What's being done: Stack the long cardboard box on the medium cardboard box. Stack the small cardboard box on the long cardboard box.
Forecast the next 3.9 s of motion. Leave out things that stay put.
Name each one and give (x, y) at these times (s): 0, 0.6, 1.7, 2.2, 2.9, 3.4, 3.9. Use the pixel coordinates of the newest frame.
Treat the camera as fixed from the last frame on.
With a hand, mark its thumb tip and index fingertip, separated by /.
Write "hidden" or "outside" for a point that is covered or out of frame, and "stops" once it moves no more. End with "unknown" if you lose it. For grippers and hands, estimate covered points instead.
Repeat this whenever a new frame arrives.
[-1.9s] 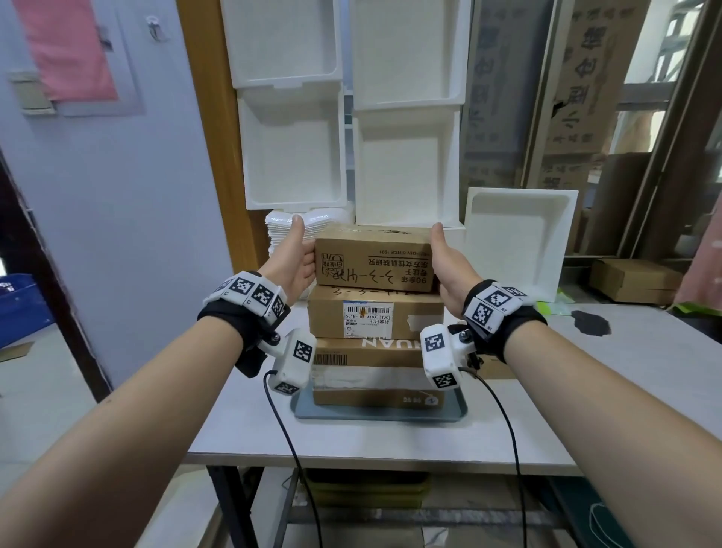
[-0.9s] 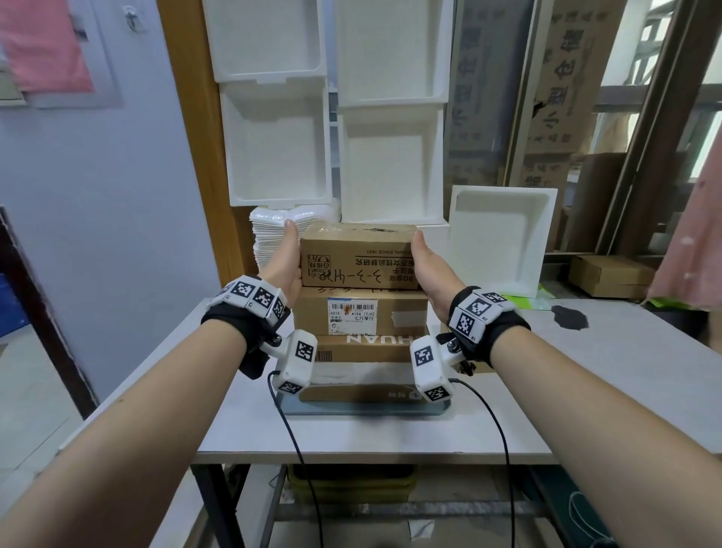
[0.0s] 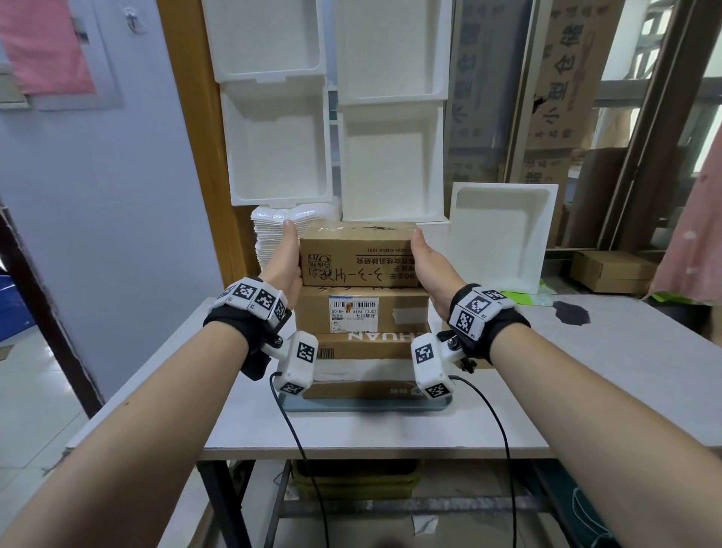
small cardboard box with yellow sticker: (482, 346) (482, 346) (482, 346) (482, 346) (482, 346) (495, 330) (518, 264)
left hand: (286, 220)/(315, 239) (288, 220)/(315, 243) (342, 155)/(346, 193) (476, 191)/(467, 226) (461, 291)/(452, 315) (474, 291)/(494, 320) (496, 211)/(520, 244)
right hand: (415, 221)/(400, 243) (421, 214)/(403, 243) (499, 185)/(482, 218) (565, 230)/(542, 256) (499, 298)/(490, 323) (504, 297)/(487, 325) (537, 222)/(512, 259)

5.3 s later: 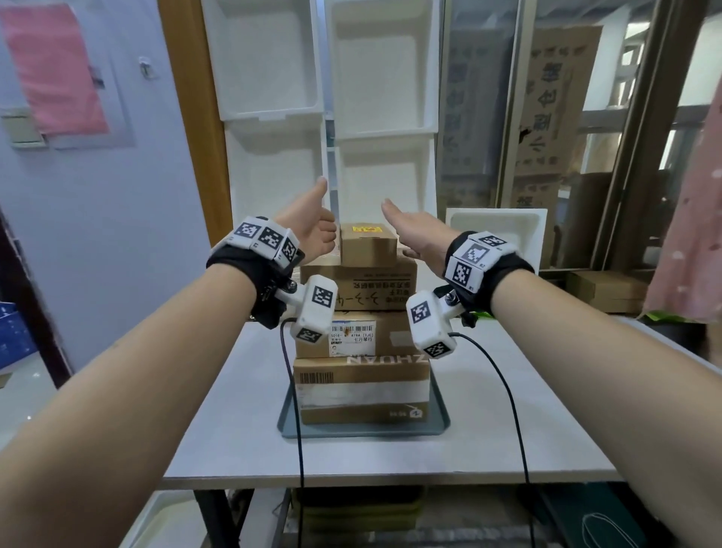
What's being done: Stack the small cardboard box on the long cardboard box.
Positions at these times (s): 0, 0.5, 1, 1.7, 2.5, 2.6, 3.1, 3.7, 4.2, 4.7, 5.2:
left hand: (329, 185)/(333, 226) (341, 185)/(340, 216) (325, 187)/(336, 221) (301, 194)/(309, 226) (298, 188)/(314, 222) (297, 188)/(314, 223) (303, 190)/(317, 226) (298, 187)/(317, 227) (302, 190)/(315, 232) (310, 194)/(319, 233) (311, 195)/(318, 232)
right hand: (381, 198)/(393, 222) (382, 255)/(382, 231) (394, 245)/(391, 224) (398, 248)/(405, 224) (375, 238)/(403, 212) (375, 237)/(400, 212) (383, 212)/(409, 220) (387, 195)/(394, 220) (389, 204)/(396, 230) (390, 214)/(393, 233) (391, 212)/(396, 229)

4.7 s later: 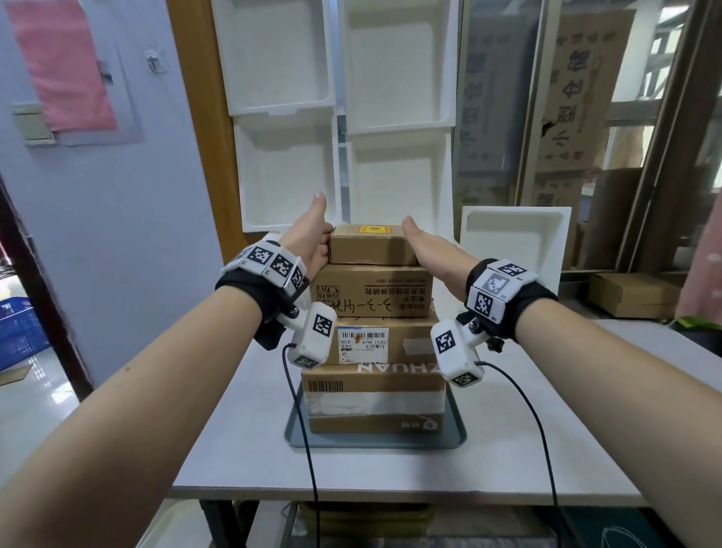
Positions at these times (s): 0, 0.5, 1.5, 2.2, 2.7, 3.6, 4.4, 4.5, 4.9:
left hand: (319, 192)/(329, 233) (321, 193)/(328, 231) (287, 259)/(314, 286) (286, 267)/(320, 288) (277, 274)/(300, 294) (284, 317)/(321, 331) (289, 339)/(334, 354) (284, 348)/(321, 365) (261, 364)/(280, 383)
right hand: (405, 213)/(407, 234) (405, 211)/(410, 229) (443, 263)/(416, 286) (443, 263)/(412, 288) (450, 274)/(423, 292) (455, 307)/(417, 330) (454, 341)/(422, 365) (457, 348)/(425, 369) (464, 358)/(441, 378)

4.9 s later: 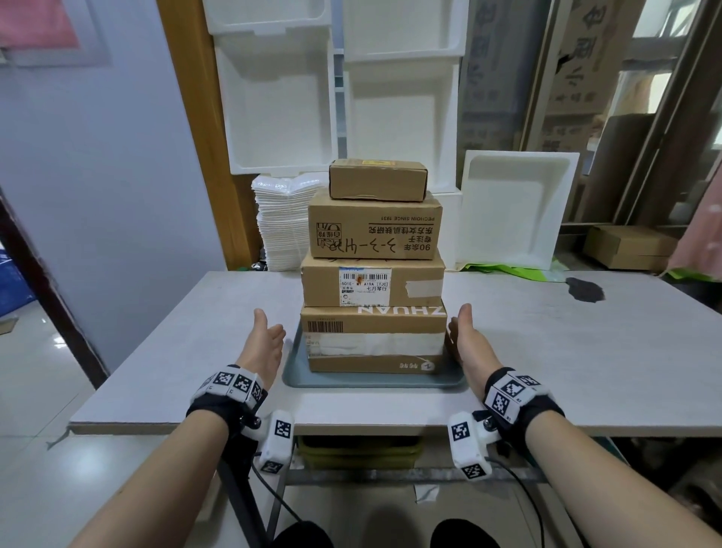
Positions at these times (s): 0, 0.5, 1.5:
long cardboard box with handwriting: (375, 227) (375, 227) (435, 226)
small cardboard box with yellow sticker: (378, 180) (378, 180) (439, 179)
medium cardboard box with white label: (372, 282) (372, 282) (430, 281)
large ZHUAN cardboard box: (373, 339) (373, 339) (428, 337)
blue-gray tray: (375, 377) (384, 376) (426, 374)
left hand: (258, 308)/(277, 329) (279, 308)/(299, 330) (327, 306)/(335, 324)
right hand: (465, 303)/(439, 323) (474, 311)/(452, 332) (514, 307)/(491, 338)

